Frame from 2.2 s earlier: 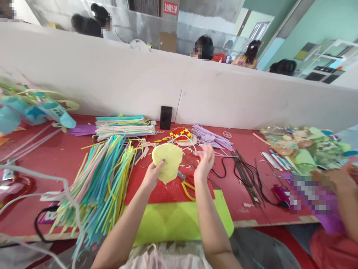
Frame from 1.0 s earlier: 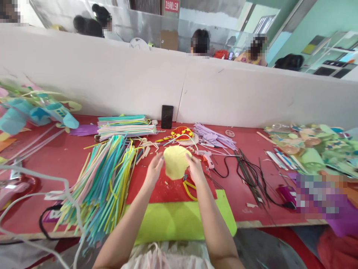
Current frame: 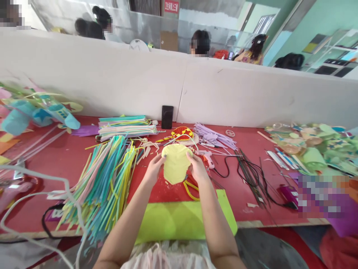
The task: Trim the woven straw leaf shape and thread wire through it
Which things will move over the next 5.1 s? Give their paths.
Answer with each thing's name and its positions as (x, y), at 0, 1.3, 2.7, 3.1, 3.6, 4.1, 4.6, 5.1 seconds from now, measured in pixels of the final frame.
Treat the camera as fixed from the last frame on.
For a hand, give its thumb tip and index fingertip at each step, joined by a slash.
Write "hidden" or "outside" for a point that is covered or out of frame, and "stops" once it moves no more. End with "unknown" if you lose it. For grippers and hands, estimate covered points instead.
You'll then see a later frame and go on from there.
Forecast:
yellow and cream woven leaf shape: (176, 163) (173, 170) (175, 161) (170, 157) (170, 152) (184, 149) (173, 149) (173, 152)
left hand: (163, 156)/(164, 152) (171, 166)/(172, 161) (163, 149)/(165, 147) (163, 153)/(164, 152) (166, 154)/(167, 152) unknown
right hand: (187, 154)/(182, 152) (175, 151)/(172, 148) (181, 153)/(181, 145) (194, 144)/(188, 145) (188, 151)/(181, 152) (188, 150)/(180, 145) (194, 148)/(181, 147) (182, 152)/(179, 148)

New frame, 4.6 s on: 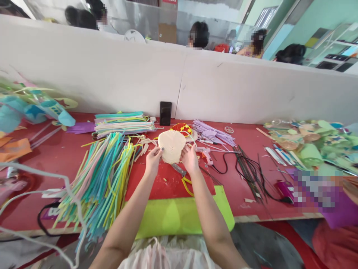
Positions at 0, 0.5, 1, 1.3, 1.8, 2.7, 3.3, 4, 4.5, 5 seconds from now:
left hand: (164, 150)/(164, 147) (161, 148)/(164, 146) (160, 150)/(161, 147) (161, 150)/(161, 147) (148, 146)/(164, 149) (157, 147)/(163, 148) stops
right hand: (193, 144)/(179, 143) (180, 149)/(178, 145) (191, 149)/(192, 144) (201, 144)/(194, 146) (181, 149)/(180, 150) (182, 150)/(180, 150) (179, 151)/(177, 151) (185, 148)/(176, 148) (183, 148)/(174, 144) (181, 148)/(172, 144)

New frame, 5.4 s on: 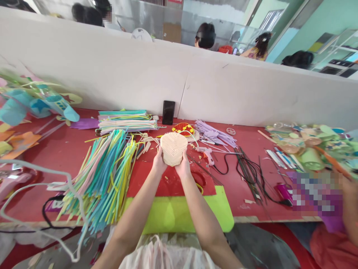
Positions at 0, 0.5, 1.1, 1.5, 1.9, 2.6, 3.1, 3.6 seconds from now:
yellow and cream woven leaf shape: (173, 148) (173, 148) (172, 148) (172, 145) (169, 150) (164, 148) (175, 135) (181, 142)
yellow-handled scissors: (199, 188) (199, 188) (199, 188) (186, 177) (187, 176) (199, 180) (184, 175) (179, 170)
left hand: (162, 146)/(168, 142) (160, 145)/(167, 141) (165, 142)/(167, 141) (162, 133)/(166, 133) (164, 145)/(169, 138) (164, 137)/(167, 135) (172, 123)/(176, 122) (179, 133)/(186, 131)
right hand: (185, 147)/(175, 144) (185, 147)/(175, 142) (190, 153)/(186, 155) (200, 188)/(197, 180) (199, 185)/(197, 179) (198, 187)/(201, 184) (180, 177)/(180, 176) (174, 170)/(176, 172)

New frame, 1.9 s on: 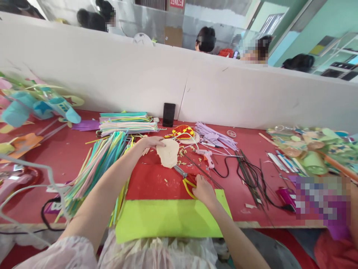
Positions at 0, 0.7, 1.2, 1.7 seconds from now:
yellow and cream woven leaf shape: (168, 152) (163, 150) (175, 137) (180, 145)
yellow-handled scissors: (186, 179) (199, 183) (183, 178) (178, 173)
left hand: (164, 147)/(169, 141) (164, 139)/(167, 137) (172, 126)/(176, 124) (179, 136)/(185, 134)
right hand: (198, 188)/(196, 182) (197, 190)/(200, 187) (179, 181)/(179, 179) (173, 173)/(175, 175)

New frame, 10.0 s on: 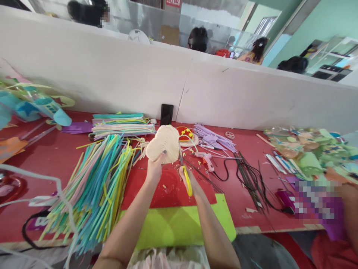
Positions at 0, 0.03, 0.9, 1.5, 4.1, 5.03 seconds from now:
yellow and cream woven leaf shape: (164, 144) (164, 144) (163, 145) (163, 145) (171, 155) (161, 156)
yellow-handled scissors: (185, 170) (185, 170) (183, 170) (184, 170) (198, 159) (195, 172)
left hand: (165, 153)/(160, 145) (165, 153)/(160, 145) (165, 153)/(159, 145) (165, 153)/(159, 146) (170, 161)/(167, 154) (161, 164)/(158, 155)
right hand: (180, 168)/(179, 174) (180, 168)/(179, 174) (179, 169)/(181, 177) (179, 169)/(180, 177) (184, 157)/(185, 157) unknown

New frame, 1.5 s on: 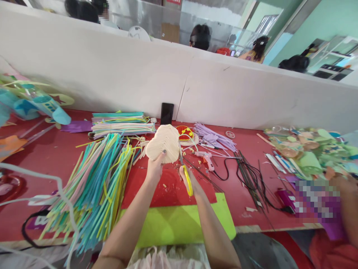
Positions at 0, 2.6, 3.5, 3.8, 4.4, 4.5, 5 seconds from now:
yellow and cream woven leaf shape: (164, 144) (171, 154) (161, 155) (157, 154) (175, 160) (178, 153) (176, 150)
yellow-handled scissors: (185, 170) (199, 158) (196, 171) (195, 174) (201, 208) stops
left hand: (166, 152)/(160, 145) (171, 160)/(168, 154) (161, 163)/(158, 154) (156, 165)/(153, 153) (166, 153)/(168, 149) (159, 144)/(166, 145) (164, 154)/(163, 145)
right hand: (179, 168)/(180, 176) (185, 156)/(185, 156) unknown

